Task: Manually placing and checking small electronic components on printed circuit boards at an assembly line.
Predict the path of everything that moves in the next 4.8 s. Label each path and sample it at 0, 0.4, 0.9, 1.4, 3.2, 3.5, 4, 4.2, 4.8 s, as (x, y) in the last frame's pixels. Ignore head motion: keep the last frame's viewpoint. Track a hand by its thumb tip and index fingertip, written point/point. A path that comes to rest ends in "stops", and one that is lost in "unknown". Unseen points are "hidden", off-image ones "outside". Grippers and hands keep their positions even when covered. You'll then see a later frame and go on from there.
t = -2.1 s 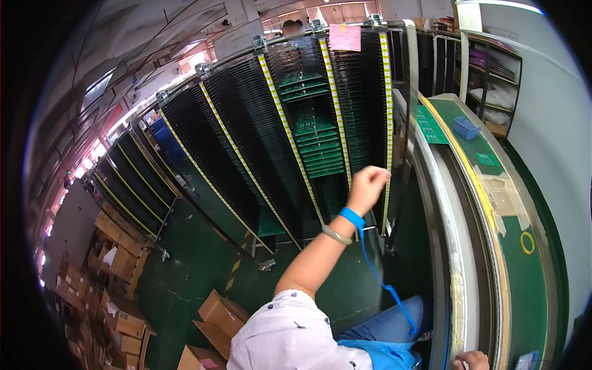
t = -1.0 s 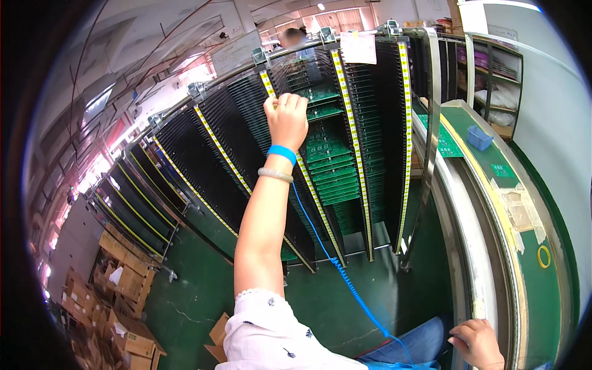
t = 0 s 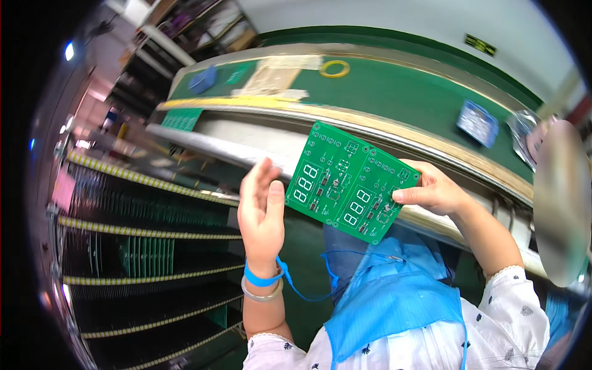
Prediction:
green two-display circuit board: (352, 182) (449, 185) (459, 198) (468, 201) (478, 200) (478, 200) (478, 200) (474, 202) (477, 205)
green two-display circuit board: hidden hidden hidden hidden (110, 260) (345, 160) (427, 176) (423, 174) (432, 182)
left hand: (277, 182)/(268, 160) (408, 169)/(414, 164) (431, 194)/(431, 188) (443, 197)/(441, 191) (134, 269)/(130, 264) (351, 223)/(348, 208) (384, 164)/(382, 148) (381, 161)/(382, 148) (394, 170)/(393, 157)
right hand: (393, 198)/(372, 171) (476, 192)/(462, 173) (482, 200)/(479, 192) (489, 202)/(488, 197) (295, 275)/(275, 242) (349, 197)/(334, 184) (459, 190)/(460, 176) (471, 203)/(475, 189) (472, 214)/(480, 200)

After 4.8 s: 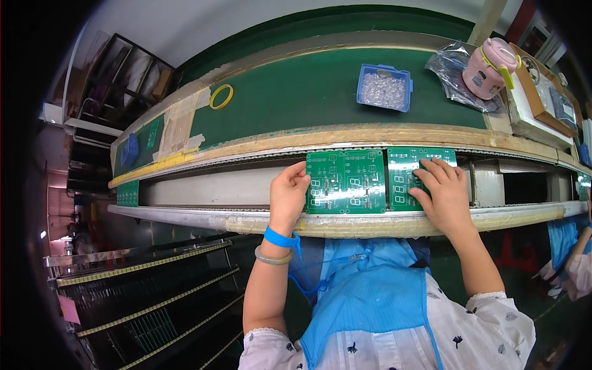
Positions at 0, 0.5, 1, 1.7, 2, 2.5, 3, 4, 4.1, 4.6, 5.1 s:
green two-display circuit board: (421, 176) (429, 175) (431, 176) (434, 178) stops
green two-display circuit board: (346, 181) (356, 175) stops
green two-display circuit board: hidden hidden (114, 355) (114, 351) (122, 361) (303, 218) (270, 183) (285, 180) stops
green two-display circuit board: hidden hidden (112, 349) (112, 349) (112, 349) (112, 349) (112, 349) (112, 349) (112, 349) (113, 335) (126, 350)
left hand: (309, 177)/(305, 162) (319, 171)/(315, 158) (167, 223)/(154, 219) (122, 352)/(118, 349) (142, 366)/(135, 366) (293, 246)/(243, 215) (243, 178)/(241, 164) (128, 263)/(131, 257) (115, 307)/(121, 300) (116, 340)/(118, 327) (145, 346)/(143, 336)
right hand: (414, 192)/(420, 172) (422, 188)/(427, 170) (385, 184)/(387, 167) (307, 223)/(292, 213) (283, 288)/(265, 273) (324, 219)/(313, 206) (367, 215)/(361, 184) (350, 200)/(343, 183) (336, 210)/(326, 191) (309, 233)/(294, 215) (297, 268)/(277, 252)

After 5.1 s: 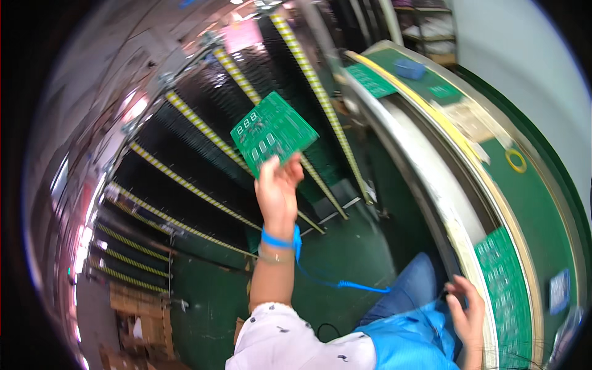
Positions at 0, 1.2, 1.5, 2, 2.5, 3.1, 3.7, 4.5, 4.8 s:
green two-display circuit board: (273, 134) (511, 271) (498, 244) (475, 228) (466, 219) (455, 202) (448, 203) (458, 204) (477, 210)
left hand: (270, 157)/(282, 150) (491, 243)/(498, 237) (484, 216)/(489, 213) (466, 199)/(470, 200) (459, 190)/(462, 192) (451, 176)/(456, 180) (447, 177)/(449, 182) (470, 202)/(474, 189) (478, 271)/(487, 262)
right hand: (450, 300)/(456, 278) (507, 305)/(508, 291) (502, 314)/(508, 299) (494, 319)/(500, 304) (493, 318)/(499, 304) (493, 317)/(498, 304) (493, 318)/(499, 305) (480, 323)/(499, 311) (478, 337)/(498, 328)

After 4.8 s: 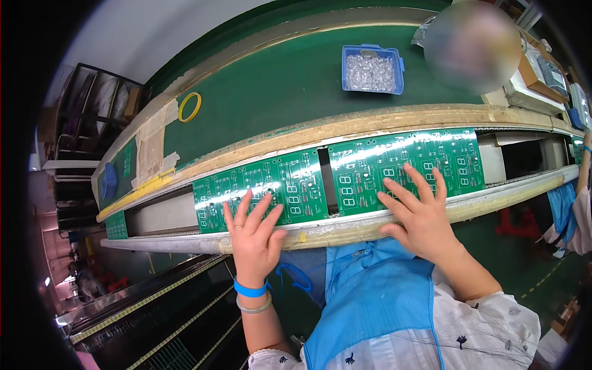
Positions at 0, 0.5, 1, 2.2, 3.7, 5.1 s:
green two-display circuit board: (451, 163) (451, 163) (446, 161) (434, 162) stops
green two-display circuit board: (374, 173) (372, 172) (359, 172) stops
green two-display circuit board: (287, 188) (286, 186) (289, 187) (269, 193) stops
green three-display circuit board: hidden hidden hidden outside (199, 338) (522, 154)
left hand: (286, 227)/(280, 208) (313, 232)/(306, 211) (313, 235)/(303, 208) (222, 281)/(220, 277) (274, 297)/(259, 293) (483, 202)/(488, 167)
right hand: (381, 232)/(384, 197) (380, 232)/(378, 201) (438, 189)/(458, 159) (364, 215)/(351, 205) (293, 300)/(274, 278) (521, 142)/(516, 141)

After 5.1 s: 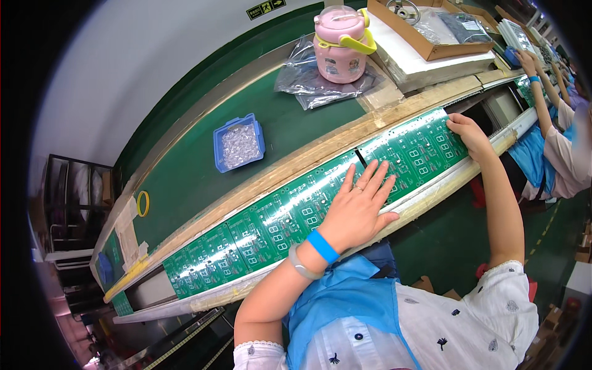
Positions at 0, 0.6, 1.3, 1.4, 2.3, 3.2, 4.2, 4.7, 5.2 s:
green two-display circuit board: (324, 197) (288, 216) (229, 251) stops
green three-display circuit board: (413, 154) (380, 172) (291, 221) (299, 220) stops
left hand: (395, 215)/(392, 176) (357, 237)/(352, 197) (253, 255)/(247, 250) (242, 235)/(238, 233) (239, 147)/(239, 145) (277, 199)/(276, 190) (277, 199)/(276, 194) (287, 194)/(285, 193) (289, 191)/(287, 189)
right hand: (446, 121)/(440, 123) (419, 137)/(418, 141) (334, 192)/(342, 189) (319, 167)/(325, 164) (251, 131)/(249, 130) (303, 179)/(301, 176) (310, 184)/(306, 181) (305, 182)/(301, 176) (307, 176)/(304, 166)

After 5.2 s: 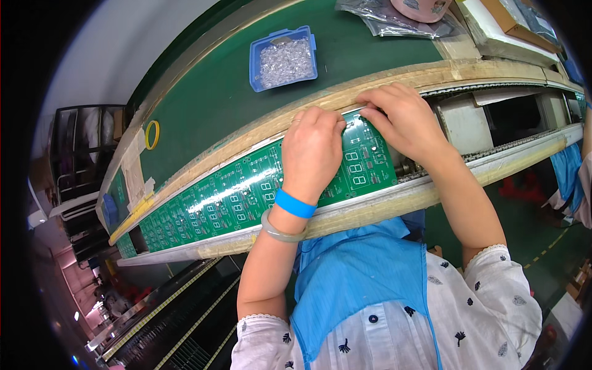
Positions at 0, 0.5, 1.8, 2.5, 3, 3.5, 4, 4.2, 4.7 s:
left hand: (340, 124)/(337, 121) (343, 126)/(338, 126) (274, 51)/(271, 46) (286, 110)/(298, 101) (302, 124)/(307, 113) (307, 128)/(305, 122) (311, 128)/(308, 124) (311, 128)/(309, 125) (322, 130)/(318, 126)
right hand: (366, 111)/(363, 99) (367, 110)/(364, 98) (304, 50)/(299, 49) (318, 71)/(305, 64) (346, 114)/(339, 103) (353, 120)/(349, 116) (358, 121)/(353, 120) (361, 122)/(352, 115) (353, 122)/(351, 120)

